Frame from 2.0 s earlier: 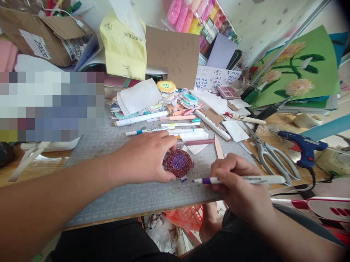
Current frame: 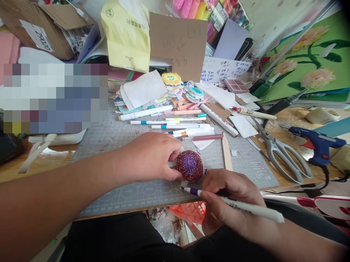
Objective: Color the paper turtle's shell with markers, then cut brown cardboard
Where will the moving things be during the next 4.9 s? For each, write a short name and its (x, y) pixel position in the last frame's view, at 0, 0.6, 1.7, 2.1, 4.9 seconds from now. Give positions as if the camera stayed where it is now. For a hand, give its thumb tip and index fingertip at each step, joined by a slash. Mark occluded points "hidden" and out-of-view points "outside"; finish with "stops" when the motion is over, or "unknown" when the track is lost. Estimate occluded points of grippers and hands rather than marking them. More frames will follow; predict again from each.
left hand: (178, 176)/(169, 162) (179, 176)/(169, 163) (178, 176)/(169, 162) (179, 176)/(170, 162) (174, 169)/(184, 160)

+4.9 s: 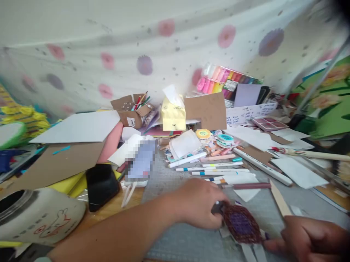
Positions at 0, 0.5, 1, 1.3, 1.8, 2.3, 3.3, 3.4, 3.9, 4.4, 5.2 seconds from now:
purple and brown paper turtle: (241, 223) (235, 218) (230, 215) stops
white marker with purple tip: hidden hidden (304, 215) (314, 252) outside outside outside outside outside (311, 259) (308, 256)
left hand: (221, 219)/(229, 209) (219, 219)/(213, 220) (218, 204)/(227, 199) (219, 220)/(235, 199) (233, 235)/(227, 200) (232, 231)/(226, 207) stops

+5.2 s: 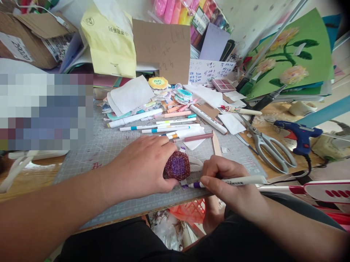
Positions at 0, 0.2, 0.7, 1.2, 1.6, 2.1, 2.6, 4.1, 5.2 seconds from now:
white marker with purple tip: (226, 182) (227, 182) (224, 186) (225, 182) outside hidden hidden outside (211, 170)
left hand: (175, 179)/(174, 159) (175, 179)/(174, 159) (175, 179)/(174, 159) (175, 179)/(175, 159) (178, 158)/(168, 141) (185, 189)/(191, 155) unknown
right hand: (202, 177)/(214, 185) (202, 178)/(214, 186) (199, 183)/(211, 190) (203, 176)/(214, 185) (314, 129)/(321, 146) unknown

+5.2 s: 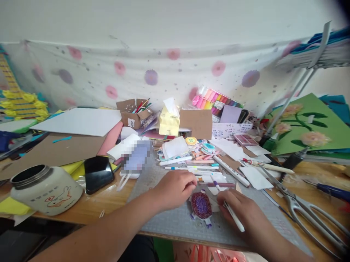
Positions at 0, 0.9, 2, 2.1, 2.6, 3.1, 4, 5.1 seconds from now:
purple and brown paper turtle: (201, 205) (206, 195) (199, 179) (199, 179) (200, 180) (193, 178) (186, 188) (207, 218)
white marker with purple tip: (232, 215) (224, 178) hidden hidden hidden (220, 180) (243, 183) (222, 177)
left hand: (191, 185)/(197, 189) (207, 188)/(204, 187) (200, 160)/(194, 162) (199, 161)/(194, 162) (198, 162)/(194, 160) (195, 161)/(193, 159) (195, 176)/(197, 171) (199, 178)/(194, 186)
right hand: (226, 207)/(220, 209) (210, 178)/(211, 177) (211, 195)/(205, 163) (208, 196)/(202, 163) (208, 188)/(203, 166) (212, 196)/(209, 168) (241, 189)/(237, 180) (240, 166)/(236, 170)

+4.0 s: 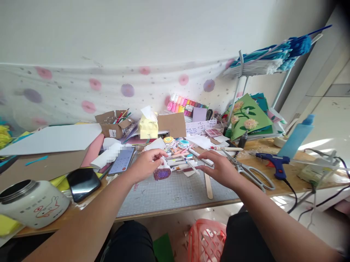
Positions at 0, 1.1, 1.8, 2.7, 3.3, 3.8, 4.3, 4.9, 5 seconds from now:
purple and brown paper turtle: (162, 172) (183, 194) stops
white marker with purple tip: (203, 162) (189, 160) stops
cream pen with red decoration: (229, 148) hidden (213, 146) (226, 147) stops
gray pen: hidden hidden hidden hidden (211, 147) (197, 142) (173, 151) stops
left hand: (167, 162)/(169, 158) (175, 166)/(171, 173) (172, 163)/(170, 169) (173, 164)/(171, 170) (172, 163)/(170, 170) (173, 161)/(175, 164) (178, 166)/(175, 170) (166, 160)/(165, 162) (165, 161)/(164, 161)
right hand: (200, 165)/(198, 160) (206, 152)/(203, 156) (213, 142)/(215, 144) (210, 155)/(210, 153) (215, 148)/(216, 147) (210, 136)/(213, 141) (190, 152)/(192, 149) (210, 151)/(211, 149) (212, 151)/(212, 149)

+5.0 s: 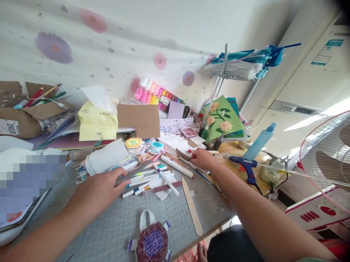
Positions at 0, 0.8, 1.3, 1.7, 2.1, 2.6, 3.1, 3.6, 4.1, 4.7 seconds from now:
gray pen: (136, 170) hidden hidden hidden hidden hidden (136, 178) stops
dark green pen: (184, 154) (194, 153) (203, 158) (210, 149) (202, 151) hidden hidden hidden hidden (195, 166)
left hand: (125, 178)/(124, 178) (130, 179)/(131, 180) (136, 183)/(135, 186) (136, 182)/(134, 186) (135, 182)/(133, 187) (123, 176)/(126, 178) (125, 182)/(134, 178) (113, 165)/(122, 163) (109, 164)/(117, 161) (122, 170)/(123, 169)
right hand: (189, 158)/(189, 155) (201, 141)/(202, 145) (200, 152)/(201, 153) (209, 146)/(209, 143) (196, 152)/(196, 148) (176, 170)/(172, 168) (169, 180)/(166, 174) (184, 176)/(171, 173) (182, 171)/(174, 168) (212, 156)/(212, 153)

